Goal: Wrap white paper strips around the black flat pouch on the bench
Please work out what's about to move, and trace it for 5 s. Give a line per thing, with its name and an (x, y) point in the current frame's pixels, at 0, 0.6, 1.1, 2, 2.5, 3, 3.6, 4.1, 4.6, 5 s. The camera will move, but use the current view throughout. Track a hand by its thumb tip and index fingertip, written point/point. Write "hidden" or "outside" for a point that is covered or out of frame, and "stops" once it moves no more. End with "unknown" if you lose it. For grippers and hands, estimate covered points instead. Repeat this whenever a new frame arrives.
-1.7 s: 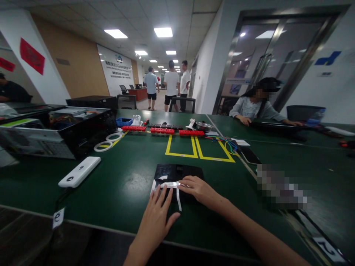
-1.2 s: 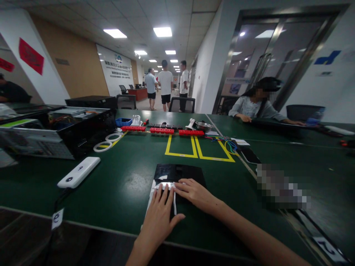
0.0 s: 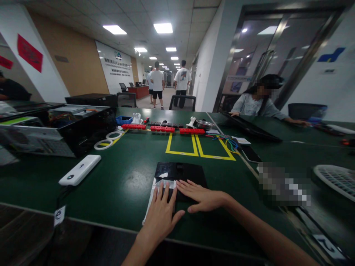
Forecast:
black flat pouch-like panel: (181, 183) (181, 183) (180, 183) (220, 162) (223, 164) (223, 164) (222, 163) (203, 168) (176, 187) (178, 188)
white ribbon strip: (172, 184) (173, 190) (167, 185) (214, 165) (216, 164) (222, 146) (231, 145) stops
left hand: (182, 211)/(177, 187) (164, 198)/(165, 180) (142, 191)/(145, 182) (144, 191)/(146, 183) (144, 191)/(146, 183) (144, 192)/(145, 183) (144, 192)/(145, 183) (146, 193)/(147, 183) (155, 207)/(158, 188) (156, 205)/(159, 188)
right hand: (188, 213)/(175, 186) (199, 177)/(189, 177) (175, 202)/(168, 184) (221, 175)/(214, 161) (234, 173)/(225, 168) (245, 153)/(245, 154) (219, 167)/(219, 159) (201, 178)/(201, 163) (172, 204)/(174, 180) (203, 165)/(201, 157)

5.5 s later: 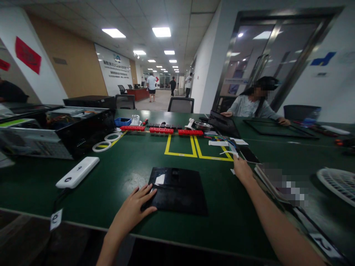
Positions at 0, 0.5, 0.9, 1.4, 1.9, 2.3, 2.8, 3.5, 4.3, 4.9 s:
black flat pouch-like panel: (176, 190) (176, 190) (176, 190) (176, 190) (176, 190) (176, 190) (176, 190) (176, 190) (177, 190) (198, 172)
white ribbon strip: (229, 147) (221, 142) (174, 180) (167, 189) (167, 190) (167, 190) (168, 190) (165, 192) (163, 192) (189, 174)
left hand: (154, 207)/(158, 189) (155, 208)/(158, 190) (142, 191)/(146, 181) (169, 213)/(169, 193) (171, 215)/(171, 193) (172, 216)/(171, 194) (176, 220)/(173, 195) (174, 222)/(173, 197) (140, 192)/(145, 182) (140, 195)/(145, 185)
right hand: (236, 163)/(232, 157) (236, 154)/(232, 146) (200, 178)/(186, 175) (186, 197)/(172, 193) (187, 201)/(171, 196) (189, 207)/(171, 196) (186, 206)/(170, 196) (175, 211)/(166, 193) (170, 215)/(163, 187) (198, 190)/(192, 165)

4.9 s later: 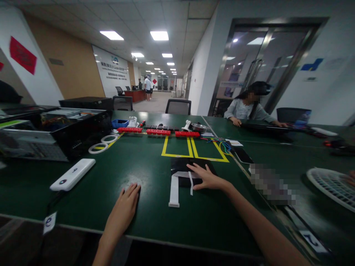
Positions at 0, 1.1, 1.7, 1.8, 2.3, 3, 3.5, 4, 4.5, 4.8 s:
black flat pouch-like panel: (194, 172) (214, 167) (214, 167) (214, 167) (213, 167) (207, 169) (176, 184) (169, 187) stops
white ribbon strip: (184, 174) (206, 168) (219, 146) (222, 151) (219, 152) (219, 152) (219, 152) (219, 152) (220, 152) (218, 150)
left hand: (136, 196)/(141, 186) (136, 196)/(141, 187) (137, 195)/(141, 186) (137, 195)/(141, 186) (137, 195)/(141, 186) (137, 195)/(141, 186) (142, 197)/(142, 185) (147, 204)/(149, 189) stops
right hand: (193, 190)/(187, 165) (228, 172)/(220, 171) (240, 157)/(238, 153) (238, 159)/(235, 155) (219, 165)/(218, 162) (212, 170)/(214, 163) (184, 185)/(186, 173) (192, 168)/(193, 165) (235, 164)/(230, 162) (233, 161)/(228, 157)

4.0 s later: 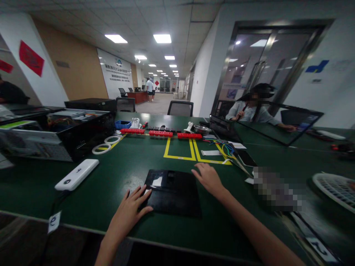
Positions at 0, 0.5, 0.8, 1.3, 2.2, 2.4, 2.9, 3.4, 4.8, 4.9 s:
black flat pouch-like panel: (171, 191) (171, 191) (171, 191) (171, 191) (171, 191) (171, 191) (171, 191) (171, 191) (197, 174) (203, 173)
white ribbon strip: (222, 154) (223, 155) (221, 153) (177, 175) (162, 189) (163, 188) (166, 189) (166, 189) (190, 175) (196, 173)
left hand: (150, 206)/(152, 190) (151, 209)/(152, 190) (151, 207)/(152, 189) (137, 189)/(141, 180) (171, 212)/(168, 191) (171, 212)/(169, 192) (170, 213)/(169, 192) (168, 211)/(168, 190) (132, 195)/(135, 186) (132, 195)/(135, 186)
right hand: (195, 170)/(196, 168) (238, 167)/(233, 165) (236, 164)/(231, 160) (196, 176)/(186, 171) (175, 196)/(167, 190) (175, 198)/(167, 192) (176, 217)/(169, 191) (175, 208)/(168, 195) (201, 190)/(194, 168) (207, 188)/(199, 167)

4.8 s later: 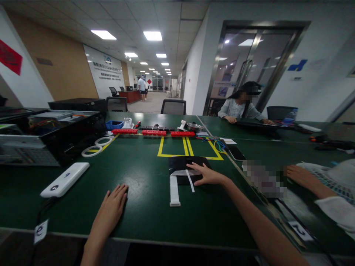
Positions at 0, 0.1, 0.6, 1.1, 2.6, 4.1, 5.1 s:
black flat pouch-like panel: (189, 171) (195, 169) (207, 166) (211, 167) (211, 167) (169, 190) (170, 188)
white ribbon strip: (183, 172) (188, 169) (202, 166) (202, 167) (229, 149) (227, 147) (225, 148)
left hand: (125, 195)/(128, 186) (125, 195)/(128, 186) (125, 195)/(128, 186) (124, 195)/(127, 186) (125, 197)/(128, 187) (156, 210)/(160, 194) (157, 208)/(161, 193)
right hand: (194, 186)/(186, 164) (199, 183)/(192, 163) (213, 178)/(205, 160) (218, 172)/(207, 162) (228, 155)/(226, 154) (167, 199)/(166, 182) (232, 161)/(229, 155)

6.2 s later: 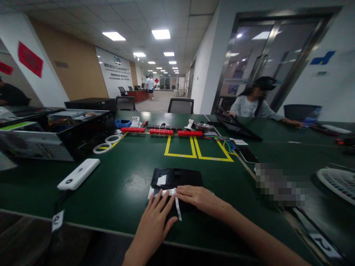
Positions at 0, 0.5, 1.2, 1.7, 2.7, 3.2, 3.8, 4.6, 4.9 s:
black flat pouch-like panel: (178, 188) (178, 188) (178, 188) (178, 188) (203, 167) (217, 165) (221, 166) (219, 165) (211, 168)
white ribbon strip: (172, 192) (170, 191) (167, 189) (169, 191) (196, 169) (213, 166) (219, 148) (231, 147) (231, 147)
left hand: (173, 215)/(176, 195) (171, 210)/(171, 194) (172, 214)/(173, 193) (155, 198)/(157, 181) (143, 199)/(144, 191) stops
right hand: (187, 200)/(172, 195) (182, 203)/(169, 197) (188, 215)/(167, 200) (187, 197)/(172, 189) (205, 183)/(198, 164) (226, 176)/(216, 163) (240, 158)/(235, 156) (218, 169)/(220, 160) (208, 174)/(211, 162)

